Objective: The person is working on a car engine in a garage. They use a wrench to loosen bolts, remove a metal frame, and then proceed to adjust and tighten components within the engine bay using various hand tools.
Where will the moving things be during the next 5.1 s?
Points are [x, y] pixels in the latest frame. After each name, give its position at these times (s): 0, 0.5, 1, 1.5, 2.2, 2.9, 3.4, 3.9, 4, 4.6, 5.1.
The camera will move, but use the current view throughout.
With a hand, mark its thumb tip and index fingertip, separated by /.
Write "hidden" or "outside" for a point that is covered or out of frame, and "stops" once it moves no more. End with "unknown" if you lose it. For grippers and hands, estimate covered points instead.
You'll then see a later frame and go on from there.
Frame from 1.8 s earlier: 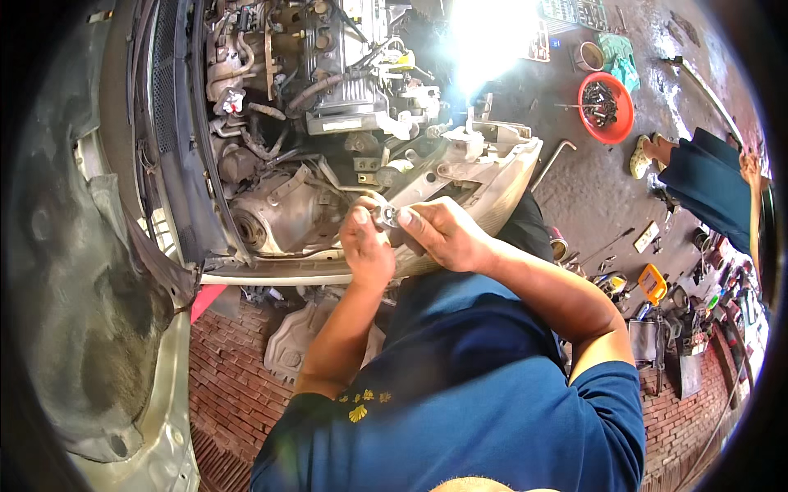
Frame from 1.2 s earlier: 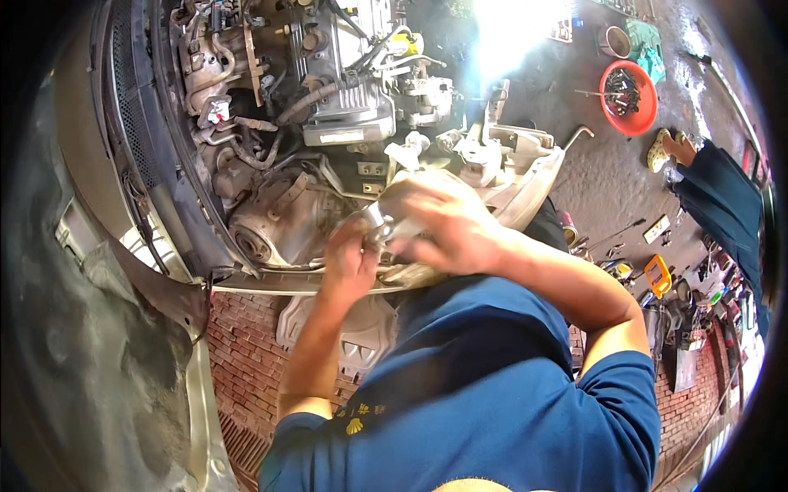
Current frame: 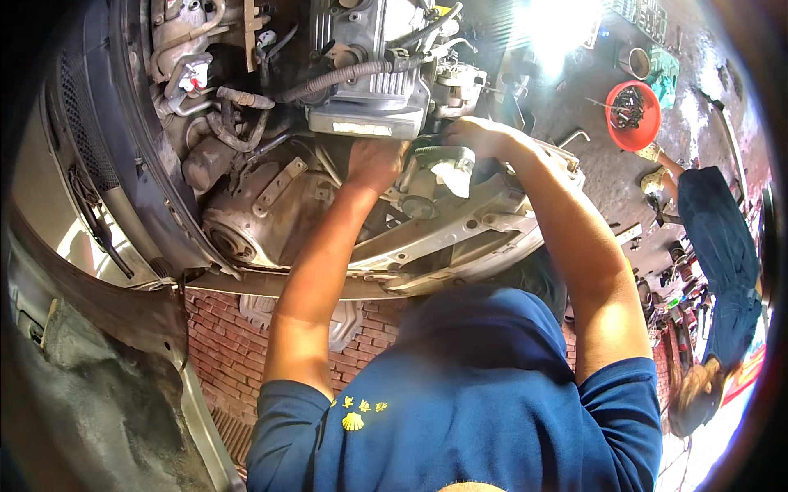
left hand: [404, 149]/[404, 141] [408, 147]/[405, 140] [396, 139]/[391, 124] [392, 127]/[378, 112] [380, 147]/[377, 141] [366, 136]/[371, 131] [367, 128]/[364, 119] [375, 135]/[374, 135] [392, 148]/[389, 145] [371, 130]/[371, 128] [384, 147]/[375, 139]
right hand: [462, 148]/[443, 143] [454, 148]/[445, 143] [459, 147]/[446, 141] [493, 130]/[487, 124] [529, 171]/[531, 158] [525, 172]/[522, 160] stops

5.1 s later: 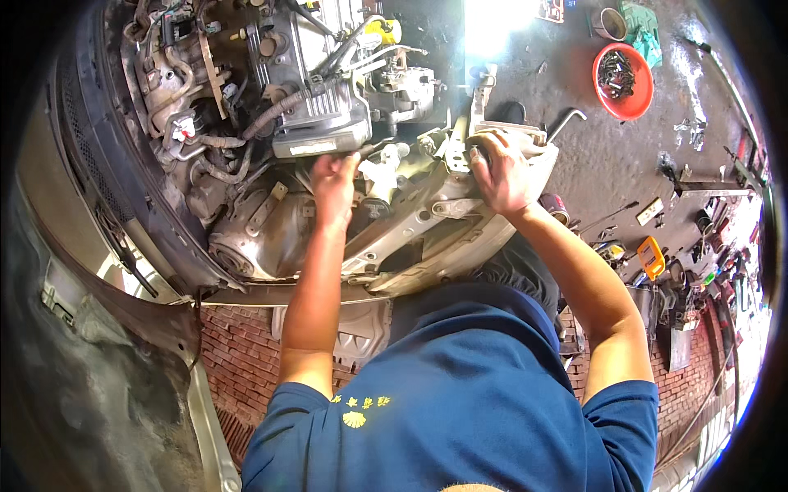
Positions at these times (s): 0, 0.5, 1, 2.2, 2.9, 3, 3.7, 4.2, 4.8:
left hand: [352, 159]/[345, 153] [331, 143]/[331, 138] [341, 142]/[341, 141] [357, 150]/[353, 144] [370, 150]/[363, 153] [344, 145]/[342, 148] [371, 153]/[361, 151] [336, 146]/[345, 145] [367, 153]/[358, 152]
right hand: [475, 156]/[476, 141] [474, 153]/[473, 137] [476, 152]/[474, 140] [430, 145]/[436, 121] stops

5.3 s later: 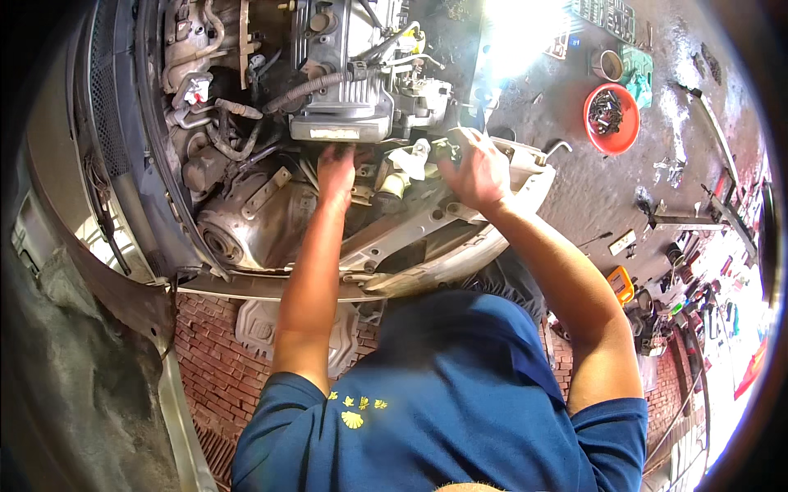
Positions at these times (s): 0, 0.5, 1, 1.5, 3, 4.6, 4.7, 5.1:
left hand: [353, 139]/[352, 140] [378, 146]/[372, 142] [382, 144]/[381, 146] [386, 152]/[384, 161] [354, 138]/[366, 137] [374, 129]/[365, 126] [365, 126]/[359, 124] [387, 137]/[376, 136]
right hand: [446, 153]/[454, 137] [449, 154]/[456, 138] [442, 149]/[449, 137] [408, 83]/[414, 80] [420, 81]/[428, 77] [458, 164]/[465, 146] stops

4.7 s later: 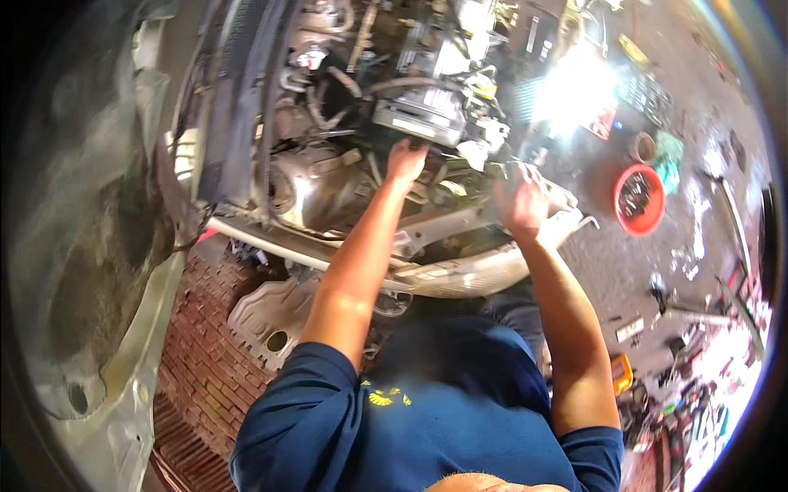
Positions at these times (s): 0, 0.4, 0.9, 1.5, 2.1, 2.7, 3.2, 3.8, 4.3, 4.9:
left hand: [423, 147]/[418, 146] [440, 160]/[430, 158] [444, 159]/[431, 157] [418, 155]/[410, 152] [408, 154]/[406, 154] [441, 159]/[429, 156] [435, 162]/[420, 157] [422, 158]/[409, 150] [432, 163]/[423, 156] [411, 155]/[400, 150]

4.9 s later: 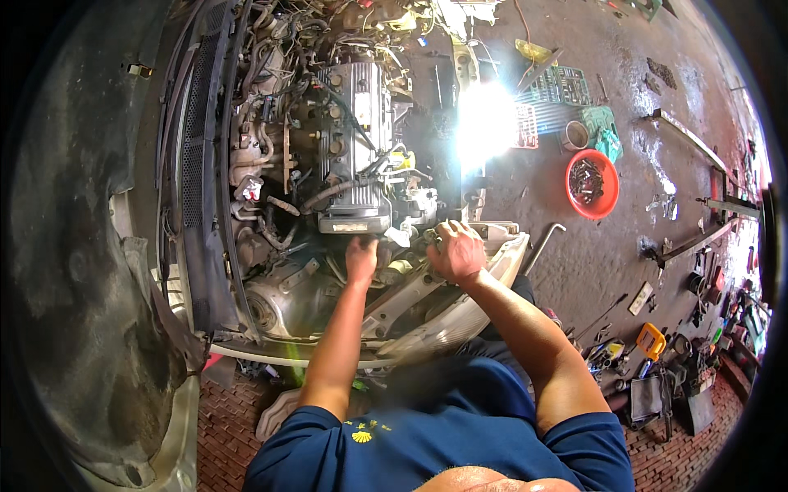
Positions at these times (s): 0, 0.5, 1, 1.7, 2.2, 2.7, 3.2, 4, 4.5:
left hand: [362, 240]/[352, 238] [361, 240]/[352, 239] [358, 239]/[358, 239] [372, 244]/[361, 239] [376, 242]/[367, 240] [377, 240]/[370, 238] [366, 240]/[362, 240] [370, 241]/[367, 240] [351, 237]/[347, 242]

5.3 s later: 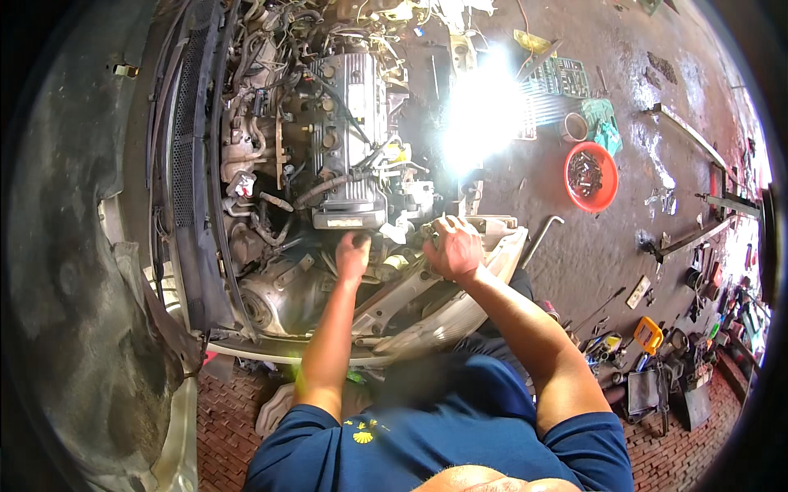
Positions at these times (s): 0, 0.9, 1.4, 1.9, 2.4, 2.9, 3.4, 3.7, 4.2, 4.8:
left hand: [365, 236]/[358, 234] [373, 240]/[361, 234] [372, 237]/[360, 234] [365, 238]/[359, 236] [366, 237]/[362, 236] [368, 239]/[363, 236] [368, 240]/[360, 238] [361, 235]/[359, 233] [350, 230]/[348, 224] [350, 245]/[350, 242]

